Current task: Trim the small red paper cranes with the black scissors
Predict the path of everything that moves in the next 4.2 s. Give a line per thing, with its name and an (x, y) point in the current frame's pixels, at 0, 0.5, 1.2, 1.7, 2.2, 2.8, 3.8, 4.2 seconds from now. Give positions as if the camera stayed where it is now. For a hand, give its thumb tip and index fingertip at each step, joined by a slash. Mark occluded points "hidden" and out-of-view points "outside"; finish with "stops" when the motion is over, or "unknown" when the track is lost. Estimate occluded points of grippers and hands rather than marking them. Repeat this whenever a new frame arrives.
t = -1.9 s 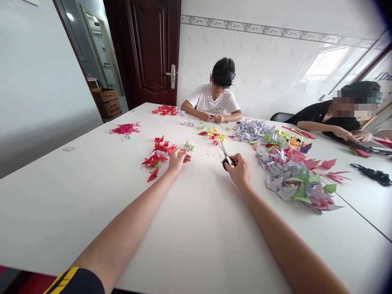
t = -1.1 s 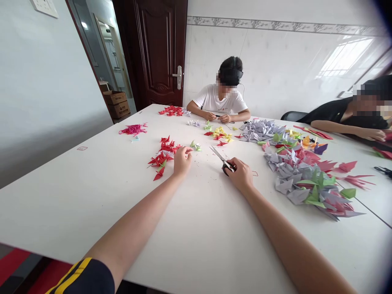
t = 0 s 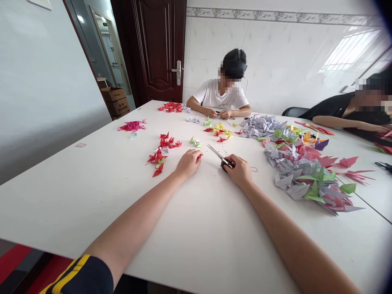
black-handled scissors: (223, 159) (224, 160) (221, 165) (222, 162) (219, 165) stops
left hand: (198, 158)/(204, 158) (198, 161)/(205, 153) (195, 155)/(199, 155) stops
right hand: (224, 165)/(225, 161) (224, 164)/(226, 161) (220, 168)/(221, 165) (221, 168)/(222, 164) (220, 169)/(220, 166) stops

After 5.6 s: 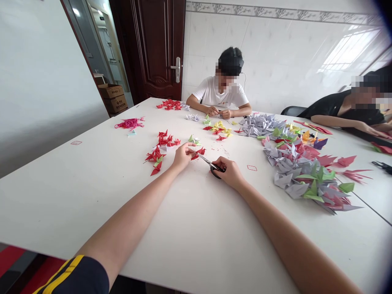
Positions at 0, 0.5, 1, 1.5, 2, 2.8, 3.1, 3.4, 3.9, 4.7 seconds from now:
left hand: (196, 154)/(197, 147) (199, 157)/(199, 147) (199, 157)/(199, 147) (200, 157)/(200, 147) (201, 157)/(198, 146) (201, 157)/(199, 146) (200, 157)/(199, 146) (198, 154)/(197, 146) (191, 149)/(192, 148) (191, 149)/(191, 148)

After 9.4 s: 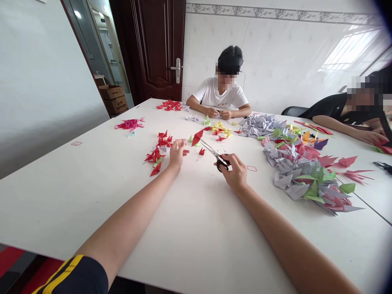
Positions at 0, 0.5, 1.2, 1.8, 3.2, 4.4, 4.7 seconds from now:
black-handled scissors: (218, 158) (225, 154) (221, 155) (221, 155) (218, 158) stops
small red paper crane: hidden hidden hidden hidden (183, 148) (190, 152) (189, 153)
left hand: (185, 140)/(186, 141) (188, 143)/(188, 144) (187, 153)/(192, 145) (184, 154)/(180, 148) (184, 155)/(188, 153) (190, 153)/(194, 149) (189, 153)/(191, 147)
right hand: (220, 163)/(220, 160) (220, 158)/(230, 159) (220, 160)/(223, 157) (221, 160)/(222, 156) (217, 162)/(217, 156) (218, 165)/(214, 157) (217, 165)/(216, 159)

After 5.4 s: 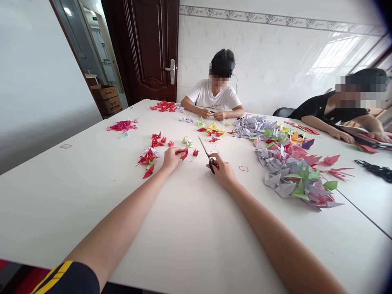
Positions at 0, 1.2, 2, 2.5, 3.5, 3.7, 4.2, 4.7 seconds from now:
black-handled scissors: (209, 158) (209, 160) (206, 163) (206, 163) (205, 164) stops
left hand: (185, 153)/(186, 151) (182, 152)/(182, 151) (183, 153)/(183, 151) (184, 153)/(184, 148) (189, 154)/(183, 148) stops
right hand: (213, 166)/(208, 158) (211, 166)/(207, 159) (210, 168)/(206, 161) (211, 168)/(206, 162) (207, 169)/(205, 163) (206, 170)/(205, 163) (204, 172)/(204, 165) (203, 172)/(204, 165)

